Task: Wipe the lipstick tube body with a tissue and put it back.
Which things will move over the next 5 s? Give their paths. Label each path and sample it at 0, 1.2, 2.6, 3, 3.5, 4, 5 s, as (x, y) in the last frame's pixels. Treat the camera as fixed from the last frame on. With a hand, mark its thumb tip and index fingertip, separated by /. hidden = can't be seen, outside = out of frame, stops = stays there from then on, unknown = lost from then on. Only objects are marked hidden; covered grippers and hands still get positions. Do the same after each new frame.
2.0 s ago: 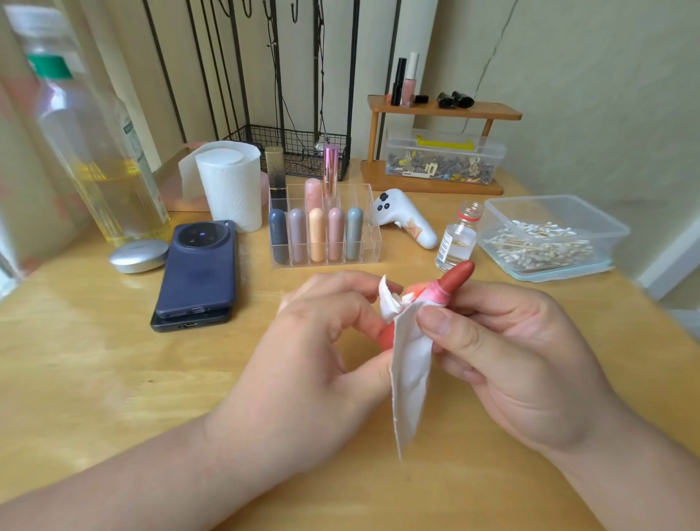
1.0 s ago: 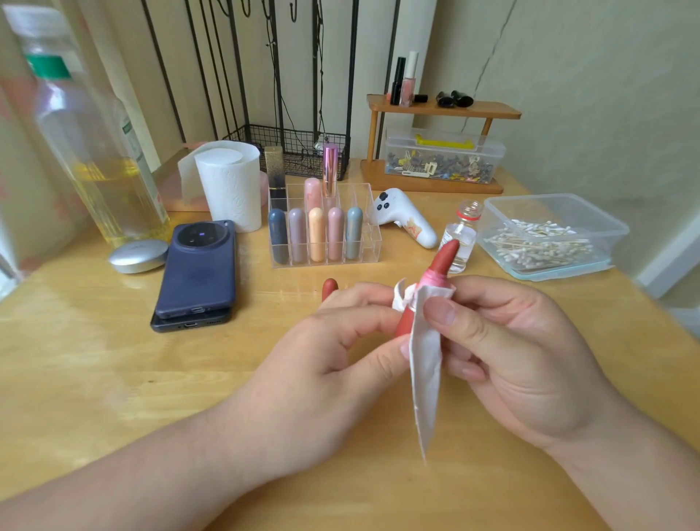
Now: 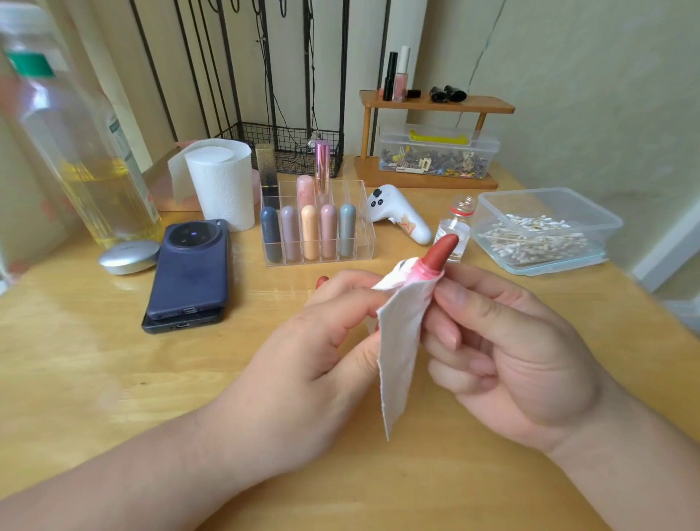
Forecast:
red lipstick tube: (421, 276) (416, 301) (409, 300) (407, 311) (396, 294) (359, 262) (409, 278)
white tissue: (399, 339) (444, 357) (446, 382) (431, 395) (424, 360) (410, 347) (404, 338)
left hand: (392, 333)/(406, 313) (416, 343)/(429, 329) (433, 362)/(415, 349) (421, 352)/(423, 341) (407, 339)/(436, 337) (380, 310)/(393, 310) (416, 354)/(406, 337)
right hand: (450, 293)/(435, 298) (463, 305)/(410, 298) (431, 301)/(399, 311) (427, 312)/(404, 311) (415, 308)/(414, 308) (424, 310)/(376, 303) (396, 317)/(394, 326)

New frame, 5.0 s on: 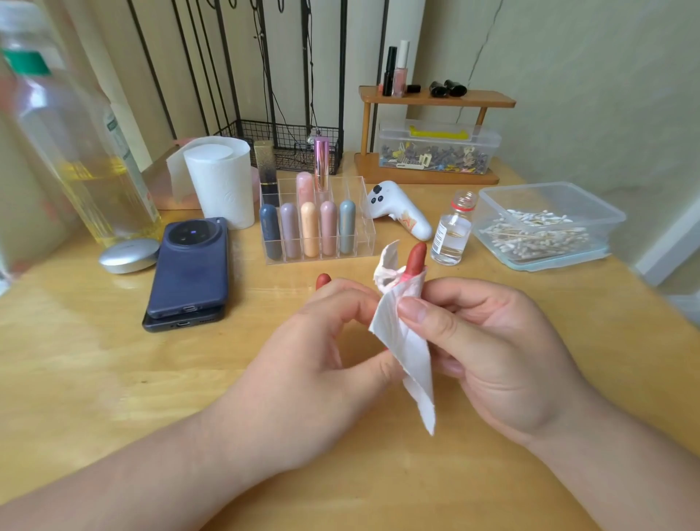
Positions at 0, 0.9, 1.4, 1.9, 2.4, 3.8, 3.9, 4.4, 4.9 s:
red lipstick tube: (409, 274) (425, 271) (417, 269) (422, 269) (429, 266) (397, 280) (406, 291) (404, 308) (403, 310)
white tissue: (405, 334) (413, 345) (418, 335) (419, 344) (419, 332) (466, 366) (457, 367) (448, 380) (448, 376)
left hand: (417, 351)/(407, 333) (411, 338)/(437, 369) (410, 342)/(421, 357) (433, 349)/(430, 391) (453, 362)/(435, 382) (400, 319)/(421, 322) (417, 328)/(418, 332) (415, 349)/(415, 343) (420, 348)/(401, 337)
right hand: (396, 313)/(394, 322) (409, 317)/(394, 333) (414, 305)/(403, 319) (416, 306)/(393, 326) (415, 299)/(392, 315) (445, 324)/(431, 288) (416, 313)/(406, 302) (400, 318)/(399, 333) (392, 317)/(401, 331)

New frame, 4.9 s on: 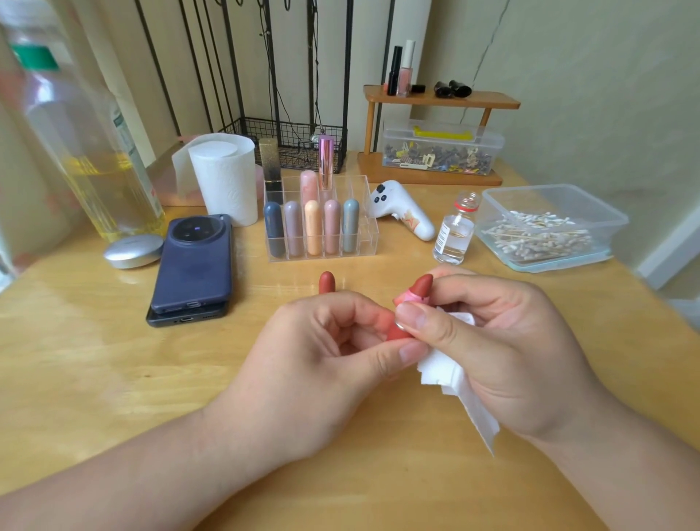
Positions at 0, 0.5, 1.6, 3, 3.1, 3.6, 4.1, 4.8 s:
red lipstick tube: (407, 309) (403, 315) (398, 298) (373, 326) (374, 327) (379, 337) (373, 288) (374, 224)
red lipstick cap: (327, 282) (327, 282) (327, 282) (370, 297) (373, 299) (384, 305) (413, 264) (404, 195)
white tissue: (451, 374) (449, 377) (444, 375) (422, 390) (422, 389) (434, 393) (415, 353) (331, 303)
left hand: (423, 346)/(404, 336) (429, 357)/(402, 330) (401, 341)/(395, 322) (372, 311)/(380, 283) (377, 314)/(385, 285) (379, 319)/(396, 283) (357, 290)/(361, 278) (304, 281)/(305, 263)
right hand: (396, 316)/(404, 330) (402, 322)/(401, 326) (397, 318)/(393, 311) (359, 331)/(377, 272) (360, 334)/(376, 274) (375, 338)/(387, 313) (386, 287)/(393, 284) (382, 212)/(381, 220)

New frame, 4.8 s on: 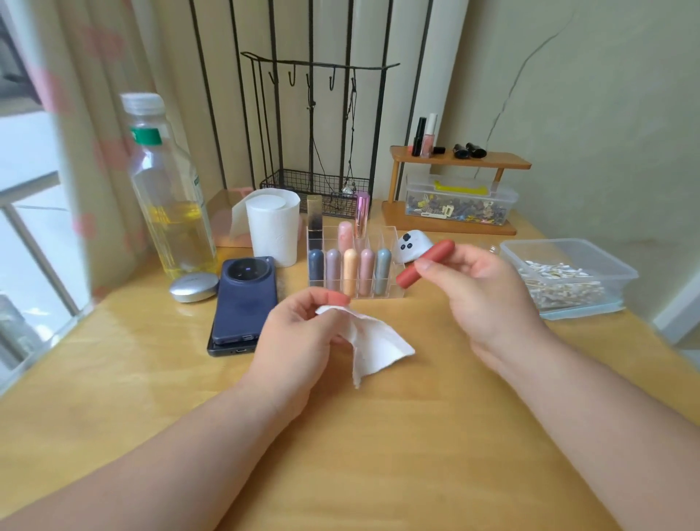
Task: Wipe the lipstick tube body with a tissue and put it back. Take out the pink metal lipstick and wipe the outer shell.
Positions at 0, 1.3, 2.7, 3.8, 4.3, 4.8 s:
red lipstick tube: (410, 275) hidden (391, 244) stops
red lipstick cap: (439, 253) hidden (393, 228) stops
white tissue: (370, 342) (379, 337) (375, 435) (375, 435) (375, 435) (392, 419)
pink metallic lipstick cap: (362, 208) (362, 208) (363, 295) (349, 296) (356, 295) (388, 325)
rose-gold lipstick tube: (361, 230) hidden (391, 329) (429, 308) stops
left hand: (348, 321)/(350, 305) (357, 305)/(345, 284) (390, 308)/(387, 292) (357, 305)/(347, 287) (357, 300)/(364, 289) (387, 319)/(387, 298)
right hand: (417, 265)/(416, 271) (354, 215)/(375, 178) (380, 342)/(393, 308) (415, 325)/(424, 332) (418, 387)/(443, 372) (440, 406)/(443, 400)

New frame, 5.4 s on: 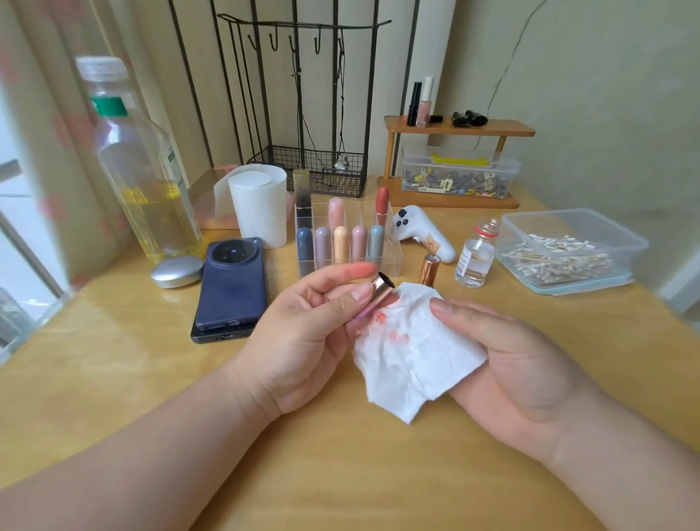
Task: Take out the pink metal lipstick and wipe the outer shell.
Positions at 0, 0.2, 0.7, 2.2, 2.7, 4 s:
white tissue: (413, 350) (426, 335) (482, 310) (440, 388) (446, 377) (452, 387)
pink metallic lipstick cap: (372, 297) (371, 293) (390, 311) (386, 349) (390, 337) (402, 332)
left hand: (367, 295)/(378, 270) (369, 293)/(376, 271) (393, 321)/(393, 305) (400, 335)/(394, 360) (388, 309)/(379, 371) (389, 307)/(374, 372)
right hand: (427, 315)/(397, 302) (453, 284)/(398, 276) (470, 295)/(463, 290) (423, 362)/(416, 363) (415, 360)/(423, 363) (421, 338)/(460, 352)

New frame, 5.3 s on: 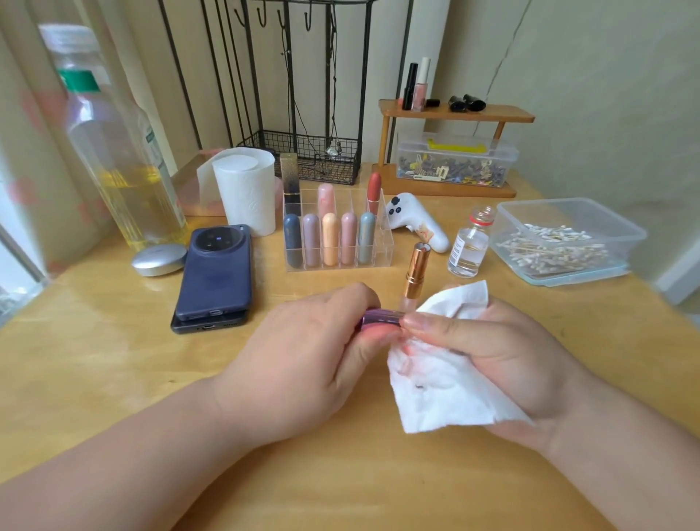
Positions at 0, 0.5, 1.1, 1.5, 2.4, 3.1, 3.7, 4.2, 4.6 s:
white tissue: (443, 370) (431, 376) (437, 375) (437, 366) (425, 372) (439, 353) (448, 335) (438, 321) (427, 364)
pink metallic lipstick cap: (382, 320) (392, 315) (377, 323) (374, 318) (388, 322) (377, 310) (376, 328) (351, 310) (335, 302)
left hand: (384, 326)/(367, 325) (386, 286)/(360, 340) (376, 290)/(355, 351) (380, 326)/(362, 325) (386, 303)/(381, 323) (382, 315)/(367, 311) (374, 330)/(399, 321) (354, 312)/(383, 304) (339, 305)/(363, 306)
right hand: (412, 324)/(417, 332) (404, 321)/(441, 341) (405, 333)/(422, 349) (393, 327)/(406, 333) (394, 327)/(429, 334) (411, 313)/(399, 309) (439, 277)/(402, 272) (458, 288)/(447, 281) (436, 322)/(419, 304)

